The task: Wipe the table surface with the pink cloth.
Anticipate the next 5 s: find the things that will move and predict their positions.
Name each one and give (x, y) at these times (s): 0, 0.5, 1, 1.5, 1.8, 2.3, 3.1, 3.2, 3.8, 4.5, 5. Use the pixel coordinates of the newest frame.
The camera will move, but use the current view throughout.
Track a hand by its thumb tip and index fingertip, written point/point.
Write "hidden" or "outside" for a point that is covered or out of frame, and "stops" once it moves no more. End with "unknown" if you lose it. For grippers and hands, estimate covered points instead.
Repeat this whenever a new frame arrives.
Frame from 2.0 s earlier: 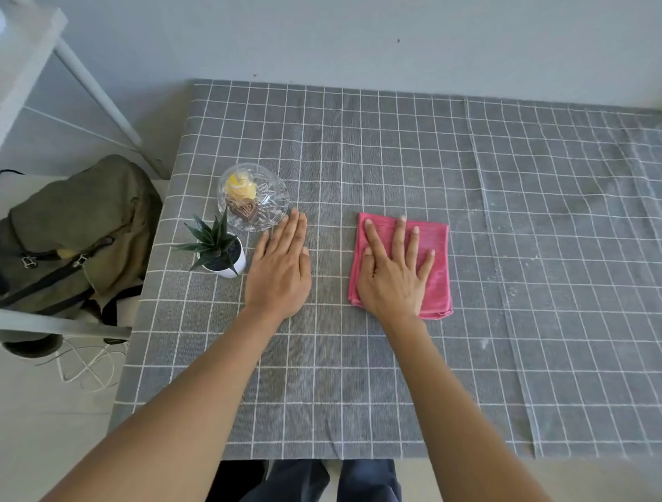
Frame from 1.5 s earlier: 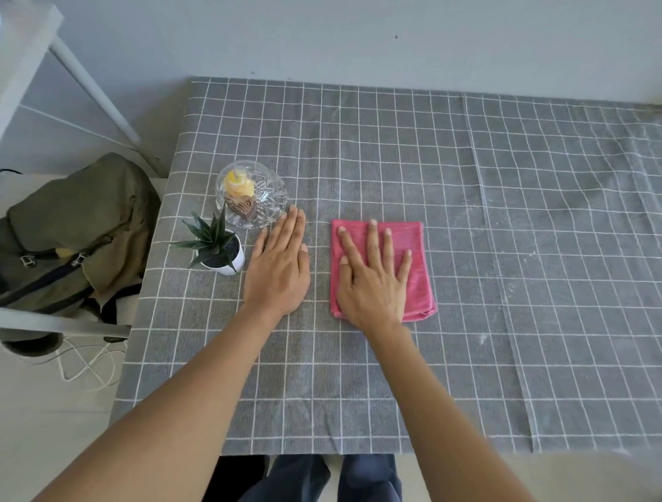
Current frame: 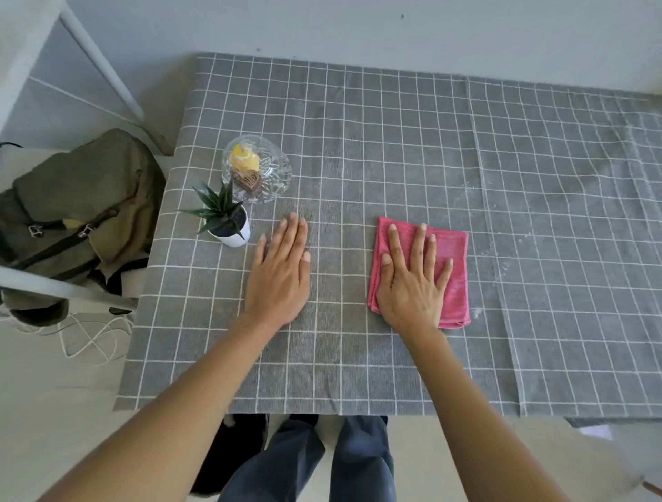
folded pink cloth: (420, 272) (403, 281) (363, 291) (421, 283) (414, 284) (482, 288) (526, 299) (505, 308) (519, 304) (525, 290) (539, 275)
left hand: (302, 251)/(298, 217) (290, 259)/(286, 224) (290, 260)/(286, 224) (289, 259)/(285, 224) (295, 258)/(292, 222) (388, 264)/(382, 229) (413, 270)/(407, 236) (413, 269)/(407, 235) (410, 269)/(406, 235) (409, 230)/(403, 200) (405, 227)/(400, 195)
right hand: (389, 254)/(398, 223) (371, 266)/(378, 234) (326, 282)/(329, 246) (387, 265)/(393, 234) (384, 268)/(383, 237) (453, 272)/(454, 243) (490, 285)/(490, 252) (468, 301)/(464, 266) (482, 293)/(489, 258) (494, 265)/(495, 239) (517, 254)/(518, 231)

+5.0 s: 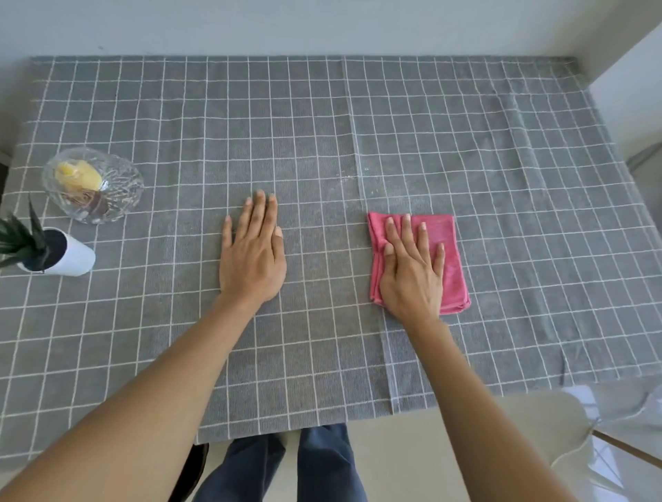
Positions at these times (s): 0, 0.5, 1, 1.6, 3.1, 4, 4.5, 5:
folded pink cloth: (417, 262) (408, 263) (411, 267) (413, 263) (385, 259) (408, 269) (411, 288) (400, 285)
right hand: (392, 243)/(396, 217) (381, 247)/(381, 220) (381, 251)/(381, 222) (384, 249)/(384, 218) (353, 249)/(350, 217) (382, 251)/(386, 221) (382, 269)/(386, 239) (373, 264)/(380, 234)

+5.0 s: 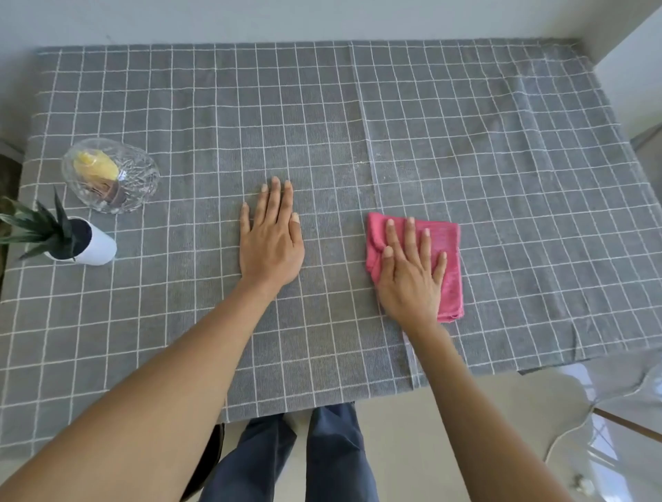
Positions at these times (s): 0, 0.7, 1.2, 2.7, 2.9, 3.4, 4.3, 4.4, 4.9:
folded pink cloth: (415, 266) (365, 232) (349, 212) (404, 205) (402, 205) (407, 188) (399, 185) (396, 185) (416, 182)
left hand: (290, 215)/(281, 182) (265, 187)/(256, 156) (262, 186)/(255, 155) (287, 173)/(277, 143) (306, 170)/(298, 139) stops
right hand: (389, 247)/(393, 217) (336, 215)/(335, 186) (319, 197)/(315, 169) (378, 180)/(382, 157) (374, 180)/(378, 157) (376, 162)/(380, 140) (371, 161)/(372, 139) (367, 162)/(368, 140) (387, 160)/(387, 138)

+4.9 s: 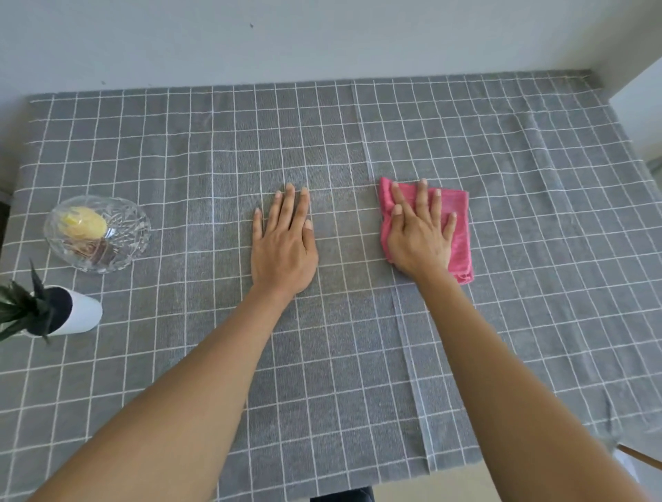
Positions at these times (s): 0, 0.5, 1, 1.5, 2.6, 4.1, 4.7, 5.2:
folded pink cloth: (426, 230) (401, 240) (393, 242) (415, 247) (312, 260) (311, 278) (325, 300) (246, 324)
left hand: (304, 221)/(299, 187) (304, 222)/(299, 188) (305, 222)/(299, 187) (256, 238)/(246, 204) (164, 293)/(156, 254) (143, 334)/(129, 293) (137, 336)/(129, 293) (113, 368)/(105, 325)
right hand: (394, 207)/(393, 183) (370, 216)/(366, 192) (356, 223)/(348, 198) (385, 221)/(383, 197) (279, 251)/(284, 215) (275, 264)/(284, 228) (292, 286)/(304, 248) (203, 315)/(211, 272)

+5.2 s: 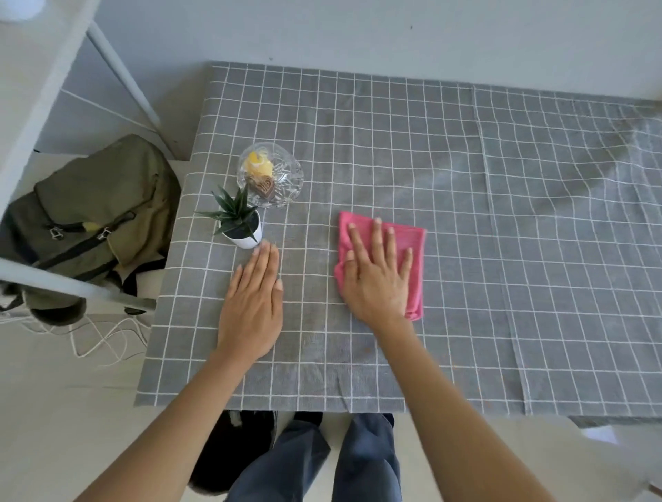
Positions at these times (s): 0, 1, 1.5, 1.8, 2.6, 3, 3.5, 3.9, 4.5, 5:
folded pink cloth: (381, 265) (353, 304) (430, 318) (444, 319) (420, 294) (394, 304) (395, 303) (394, 299) stops
left hand: (276, 279)/(271, 246) (253, 290)/(245, 255) (251, 291)/(246, 256) (257, 290)/(248, 256) (302, 268)/(296, 234) (340, 300)/(333, 264) (386, 358)/(373, 299) (378, 332)/(380, 282) (376, 336)/(367, 289) (364, 310)/(372, 267)
right hand: (349, 250)/(356, 219) (320, 294)/(329, 257) (403, 306)/(412, 272) (414, 299)/(424, 267) (389, 279)/(396, 248) (386, 322)/(394, 281) (416, 348)/(420, 300) (430, 335)/(437, 289) (430, 329)/(431, 280) (440, 326)/(443, 276)

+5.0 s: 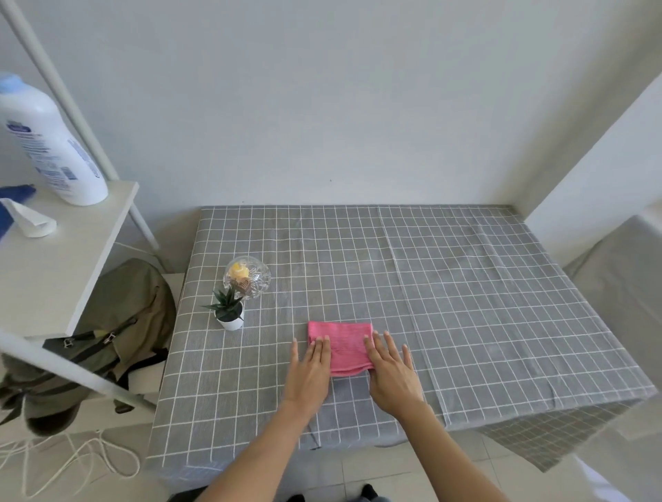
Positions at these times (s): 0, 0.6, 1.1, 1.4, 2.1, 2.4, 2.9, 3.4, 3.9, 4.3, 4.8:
folded pink cloth: (340, 347) (407, 310) (513, 310) (566, 307) (569, 342) (571, 354) (575, 359) (571, 361) stops
left hand: (322, 362)/(323, 330) (388, 295)/(387, 264) (505, 299)/(498, 270) (564, 294)/(554, 267) (583, 360)/(575, 331) (588, 375)/(579, 345) (598, 385)/(575, 354) (583, 347)/(563, 324) (585, 354)/(551, 330) (562, 332)/(535, 310) (476, 298)/(445, 277)
right hand: (374, 364)/(370, 328) (436, 300)/(436, 272) (554, 302)/(540, 279) (611, 299)/(597, 275) (625, 363)/(604, 335) (628, 376)/(610, 346) (626, 385)/(619, 352) (590, 346)/(579, 323) (590, 345)/(584, 321) (594, 327)/(582, 307) (532, 281)/(520, 257)

